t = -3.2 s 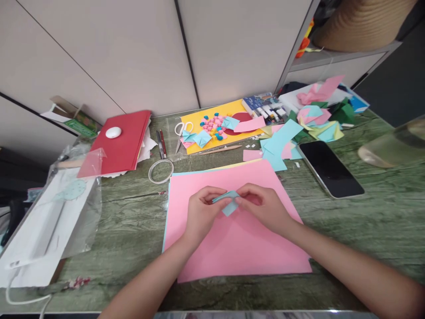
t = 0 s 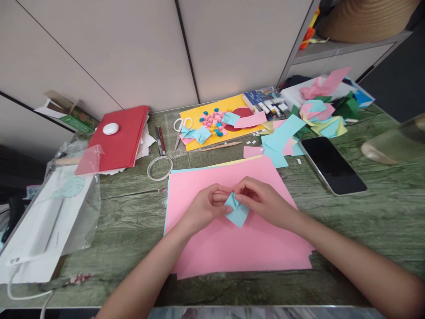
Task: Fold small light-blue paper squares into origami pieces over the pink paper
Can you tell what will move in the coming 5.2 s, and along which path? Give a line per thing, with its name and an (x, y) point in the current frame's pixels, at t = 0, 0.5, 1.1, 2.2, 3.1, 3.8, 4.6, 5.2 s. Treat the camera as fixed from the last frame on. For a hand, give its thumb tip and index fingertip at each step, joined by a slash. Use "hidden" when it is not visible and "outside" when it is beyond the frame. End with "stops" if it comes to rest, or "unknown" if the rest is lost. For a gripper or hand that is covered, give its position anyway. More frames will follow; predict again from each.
light-blue folded origami paper: (237, 210) (238, 207) (236, 208) (237, 208) (234, 215) (228, 206) (225, 194) (226, 190)
left hand: (236, 210)/(234, 195) (238, 207)/(234, 193) (234, 199)/(231, 195) (237, 200)/(234, 194) (237, 206)/(233, 190) (230, 198)/(229, 194) (236, 201)/(222, 178) (236, 201)/(226, 186)

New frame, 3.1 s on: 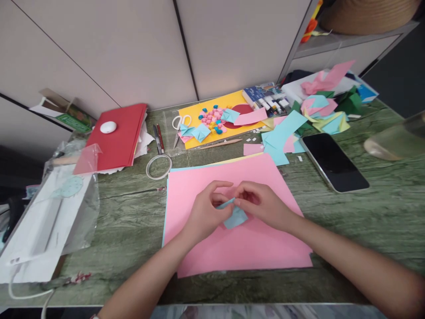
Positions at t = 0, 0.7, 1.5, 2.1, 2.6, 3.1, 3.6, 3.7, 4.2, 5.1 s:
light-blue folded origami paper: (234, 214) (228, 205) (225, 193) (226, 189) (225, 190) (222, 188) stops
left hand: (237, 205)/(233, 189) (230, 197)/(229, 193) (236, 200)/(221, 177) (236, 200)/(225, 185) (234, 200)/(225, 191) (230, 197)/(221, 190) (226, 191)/(220, 186) (226, 192)/(219, 186) (227, 193)/(219, 186) (229, 195)/(220, 191)

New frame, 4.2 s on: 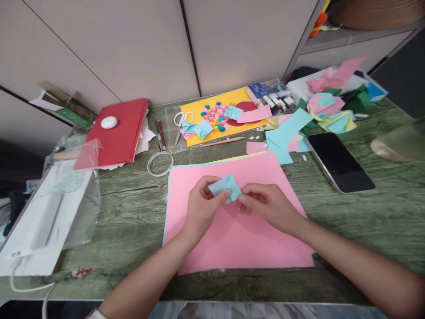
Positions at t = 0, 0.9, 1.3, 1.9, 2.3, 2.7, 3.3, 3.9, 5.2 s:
left hand: (230, 191)/(222, 184) (232, 194)/(223, 189) (233, 194)/(225, 189) (237, 198)/(230, 192) (237, 197)/(233, 188) stops

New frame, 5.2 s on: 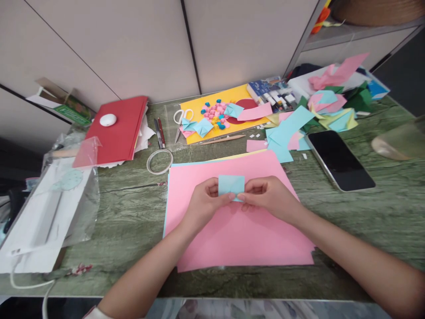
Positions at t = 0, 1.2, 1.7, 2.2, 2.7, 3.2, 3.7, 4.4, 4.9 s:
right hand: (238, 198)/(244, 203) (240, 193)/(243, 202) (239, 194)/(242, 203) (238, 196)/(241, 201) (241, 190)/(241, 195) stops

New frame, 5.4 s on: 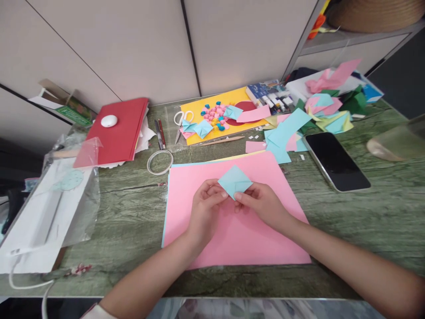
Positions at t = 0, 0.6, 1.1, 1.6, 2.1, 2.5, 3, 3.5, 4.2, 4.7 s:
left hand: (228, 194)/(222, 186) (230, 191)/(222, 182) (230, 190)/(229, 185) (229, 190)/(228, 195) (230, 189)/(231, 193) (229, 189)/(232, 192) (233, 193)/(232, 187) (238, 197)/(231, 181) (231, 190)/(230, 187) (233, 193)/(230, 187)
right hand: (234, 194)/(235, 200) (234, 194)/(237, 199) (235, 194)/(235, 198) (243, 186)/(245, 182) (246, 196)/(242, 201) (246, 202)/(238, 204) (246, 201)/(237, 204) (239, 195)/(240, 193) (238, 189)/(237, 191) (237, 190)/(240, 195)

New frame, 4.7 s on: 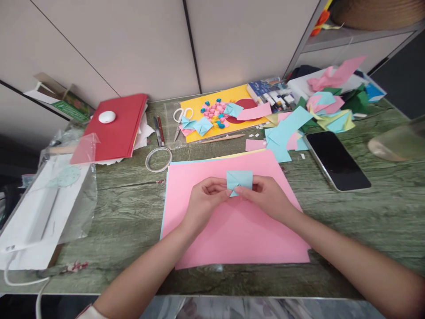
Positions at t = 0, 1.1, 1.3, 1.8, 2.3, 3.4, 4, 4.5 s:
left hand: (232, 191)/(229, 185) (233, 189)/(231, 192) (234, 189)/(232, 193) (234, 189)/(231, 193) (236, 192)/(232, 194) (235, 196)/(229, 187) (234, 195)/(228, 186) (238, 197)/(236, 195)
right hand: (236, 188)/(239, 194) (236, 195)/(245, 198) (237, 195)/(248, 199) (237, 196)/(247, 199) (238, 198)/(248, 199) (238, 189)/(241, 195) (239, 195)/(242, 199) (241, 194)/(245, 199)

